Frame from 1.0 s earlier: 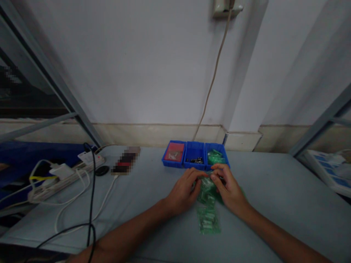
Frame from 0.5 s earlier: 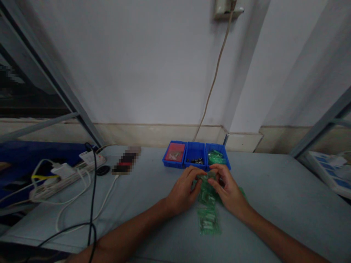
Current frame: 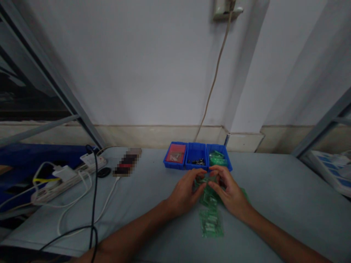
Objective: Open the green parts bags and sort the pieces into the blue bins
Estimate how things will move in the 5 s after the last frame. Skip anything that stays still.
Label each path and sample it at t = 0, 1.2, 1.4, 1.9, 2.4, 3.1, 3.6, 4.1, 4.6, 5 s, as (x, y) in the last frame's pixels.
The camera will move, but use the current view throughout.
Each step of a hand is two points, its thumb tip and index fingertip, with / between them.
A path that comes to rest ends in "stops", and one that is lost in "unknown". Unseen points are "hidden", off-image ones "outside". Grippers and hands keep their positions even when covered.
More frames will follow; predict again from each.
left hand: (204, 186)/(206, 174) (202, 179)/(205, 184) (205, 185)/(211, 187) (204, 184)/(211, 177) (199, 174)/(201, 177) (199, 179)/(205, 169) (201, 175)/(202, 176) (199, 178)/(201, 167) (198, 171)/(196, 181) (202, 174)/(202, 186)
right hand: (210, 181)/(210, 169) (213, 177)/(214, 177) (215, 174)/(215, 173) (218, 173)/(212, 171) (210, 180)/(209, 178) (214, 173)/(215, 170) (214, 179)/(212, 169) (213, 175)/(216, 188) (212, 180)/(205, 174) (211, 179)/(207, 178)

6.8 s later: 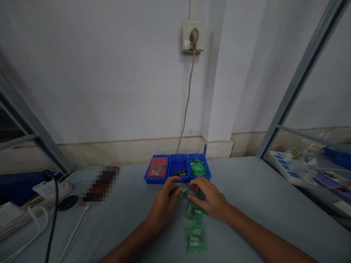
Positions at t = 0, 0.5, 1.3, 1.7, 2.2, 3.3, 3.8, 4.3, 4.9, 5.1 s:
green parts bag: (183, 193) (186, 196) (189, 189) (184, 189) (187, 193) (191, 190) (184, 186) (190, 188) (185, 190) (186, 192)
left hand: (182, 188)/(182, 182) (180, 186)/(183, 186) (184, 199)/(189, 183) (181, 186)/(179, 196) (181, 187)/(185, 193) (181, 188)/(185, 187) (181, 185)/(181, 197) (181, 187)/(184, 187) (180, 185)/(178, 196) (181, 185)/(177, 197)
right hand: (190, 196)/(189, 188) (187, 206)/(185, 189) (193, 186)/(197, 196) (195, 189)/(192, 186) (191, 193)/(194, 199) (194, 185)/(199, 195) (194, 187)/(192, 188) (194, 186)/(200, 195) (194, 188)/(191, 184) (193, 192)/(187, 181)

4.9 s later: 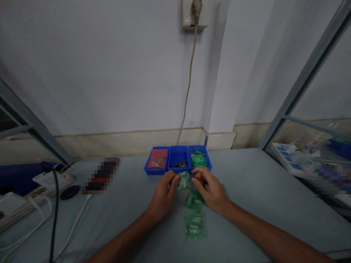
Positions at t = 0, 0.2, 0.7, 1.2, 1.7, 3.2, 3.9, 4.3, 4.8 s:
green parts bag: (185, 181) (186, 183) (192, 179) (186, 182) (183, 183) (191, 178) (186, 180) (186, 180) (199, 160)
left hand: (180, 177)/(178, 187) (180, 177)/(177, 188) (178, 175)/(180, 169) (181, 178)/(180, 188) (180, 175)/(177, 188) (181, 183)/(184, 170) (181, 181)/(180, 187) (182, 179)/(179, 187) (189, 190)/(189, 184)
right hand: (194, 179)/(191, 175) (193, 183)/(187, 173) (195, 179)/(201, 188) (196, 178)/(192, 173) (192, 183)/(192, 185) (193, 177)/(200, 186) (193, 187)/(188, 180) (189, 189)/(187, 179) (205, 166)/(200, 163)

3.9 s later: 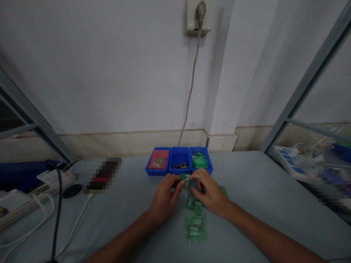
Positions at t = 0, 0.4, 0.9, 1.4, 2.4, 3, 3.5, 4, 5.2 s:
green parts bag: (187, 181) (187, 181) (200, 161) stops
small bunch of green parts bags: (195, 202) (195, 202) (195, 202) (195, 202) (188, 188) (187, 187) stops
left hand: (183, 182)/(182, 188) (183, 181)/(180, 188) (190, 191)/(190, 185) (191, 194)/(193, 186) (189, 196)/(190, 182) (187, 192)/(189, 184) (187, 193)/(189, 188) (188, 190)/(187, 186) (184, 180)/(183, 187)
right hand: (194, 188)/(190, 181) (190, 191)/(188, 180) (206, 168)/(201, 165) (209, 165)/(205, 161) (194, 187)/(189, 181) (195, 185)/(192, 183) (193, 189)/(189, 182) (194, 184)/(193, 186) (192, 185)/(190, 184)

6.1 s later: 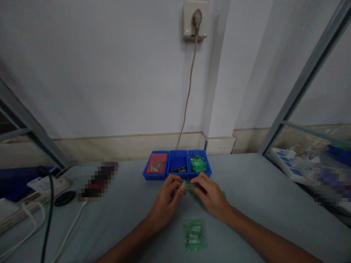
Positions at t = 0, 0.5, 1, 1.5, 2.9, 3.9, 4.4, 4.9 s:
left hand: (183, 185)/(185, 193) (183, 187)/(184, 188) (179, 183)/(182, 195) (184, 189)/(184, 193) (187, 188)/(186, 202) (183, 185)/(183, 194) (183, 191)/(188, 183) (182, 184)/(184, 198)
right hand: (192, 187)/(191, 188) (195, 182)/(195, 197) (192, 189)/(192, 193) (194, 183)/(194, 194) (192, 189)/(189, 175) (191, 191)/(187, 185) (190, 185)/(196, 194) (191, 189)/(189, 189)

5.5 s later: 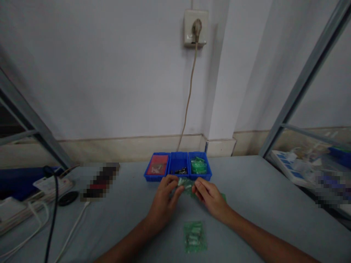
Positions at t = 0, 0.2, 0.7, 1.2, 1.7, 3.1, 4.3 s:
left hand: (182, 187)/(184, 189) (182, 185)/(185, 190) (181, 192)/(184, 177) (184, 187)/(184, 195) (182, 194)/(186, 177) (182, 184)/(179, 197) (177, 184)/(185, 187)
right hand: (195, 182)/(193, 193) (189, 193)/(189, 173) (192, 185)/(201, 193) (191, 192)/(190, 175) (194, 182)/(197, 191) (191, 193)/(191, 174) (192, 187)/(196, 197)

